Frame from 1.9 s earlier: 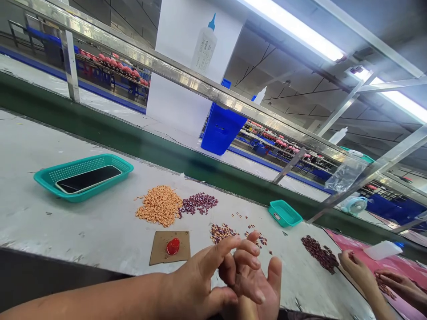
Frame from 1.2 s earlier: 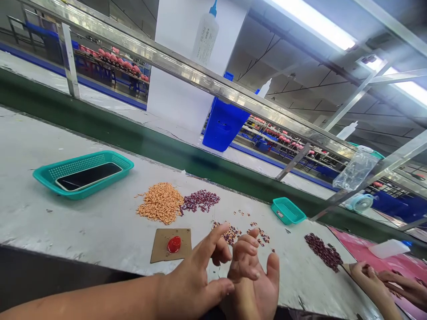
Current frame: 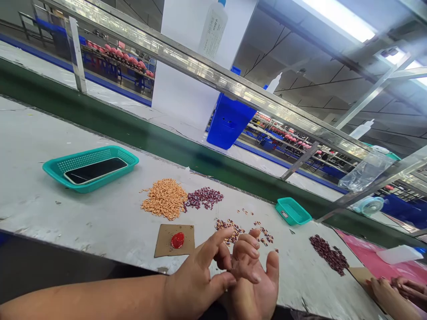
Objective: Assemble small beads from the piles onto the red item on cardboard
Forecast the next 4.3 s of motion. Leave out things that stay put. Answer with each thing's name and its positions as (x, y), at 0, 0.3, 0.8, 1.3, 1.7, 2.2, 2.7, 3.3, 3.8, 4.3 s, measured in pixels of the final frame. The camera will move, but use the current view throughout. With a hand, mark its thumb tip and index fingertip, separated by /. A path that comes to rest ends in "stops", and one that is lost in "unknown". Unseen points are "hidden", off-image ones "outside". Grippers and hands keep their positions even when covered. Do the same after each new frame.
left hand: (227, 277)/(232, 233) (224, 278)/(236, 238) (224, 274)/(228, 237) (230, 272)/(223, 276) (227, 265)/(219, 274) (226, 268)/(217, 271) (223, 277)/(225, 268) (225, 274)/(223, 277) (222, 273)/(215, 280) (222, 279)/(219, 278)
right hand: (273, 257)/(258, 234) (271, 258)/(255, 235) (272, 253)/(257, 235) (269, 253)/(253, 235) (268, 252)/(252, 234) (272, 254)/(260, 235) (268, 254)/(256, 236) (265, 253)/(249, 237) stops

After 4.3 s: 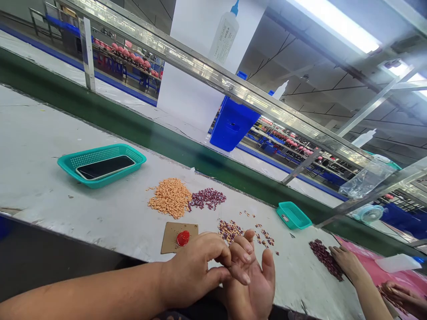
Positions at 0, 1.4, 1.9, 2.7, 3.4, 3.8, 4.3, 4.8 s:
left hand: (229, 275)/(227, 274) (229, 276)/(234, 279) (228, 280)/(227, 284) (232, 281)/(225, 287) (233, 290)/(228, 284) (232, 289)/(224, 296) (235, 305)/(227, 315) (230, 281)/(225, 294)
right hand: (268, 252)/(252, 236) (278, 255)/(265, 248) (277, 253)/(264, 248) (273, 254)/(262, 248) (280, 258)/(268, 253) (279, 257)/(268, 250) (282, 255)/(272, 247) (285, 261)/(276, 252)

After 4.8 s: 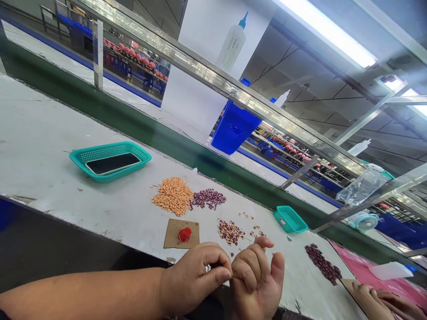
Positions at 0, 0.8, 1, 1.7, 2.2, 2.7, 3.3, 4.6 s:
left hand: (231, 271)/(227, 283) (208, 295)/(216, 306) outside outside outside (195, 282)/(191, 303) (205, 252)/(206, 263) (215, 243)/(212, 250)
right hand: (282, 256)/(274, 248) (278, 273)/(265, 270) (300, 307)/(273, 307) outside (280, 289)/(258, 287) (253, 256)/(234, 253) (241, 229)/(228, 226) (249, 227)/(239, 224)

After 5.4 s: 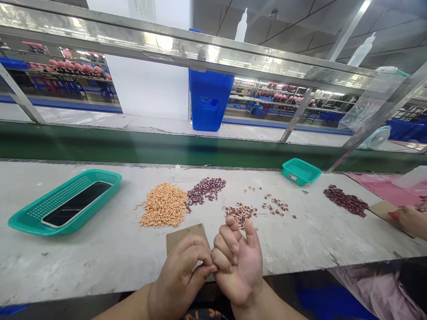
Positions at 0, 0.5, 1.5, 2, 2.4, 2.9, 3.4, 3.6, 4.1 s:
left hand: (213, 261)/(210, 274) (213, 261)/(213, 265) (194, 255)/(208, 282) unknown
right hand: (246, 221)/(233, 223) (246, 220)/(233, 223) (259, 220)/(246, 221) outside outside outside outside (207, 310)/outside (214, 291)/(222, 302)

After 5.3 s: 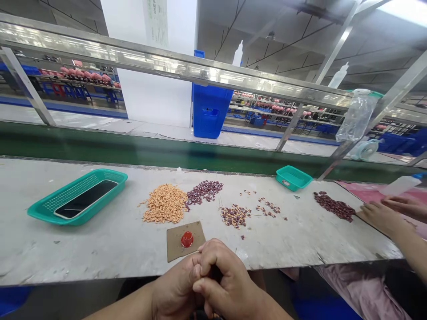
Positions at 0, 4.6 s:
left hand: (220, 283)/(221, 285) (175, 208)/(175, 214)
right hand: (202, 283)/(204, 284) (201, 210)/(197, 212)

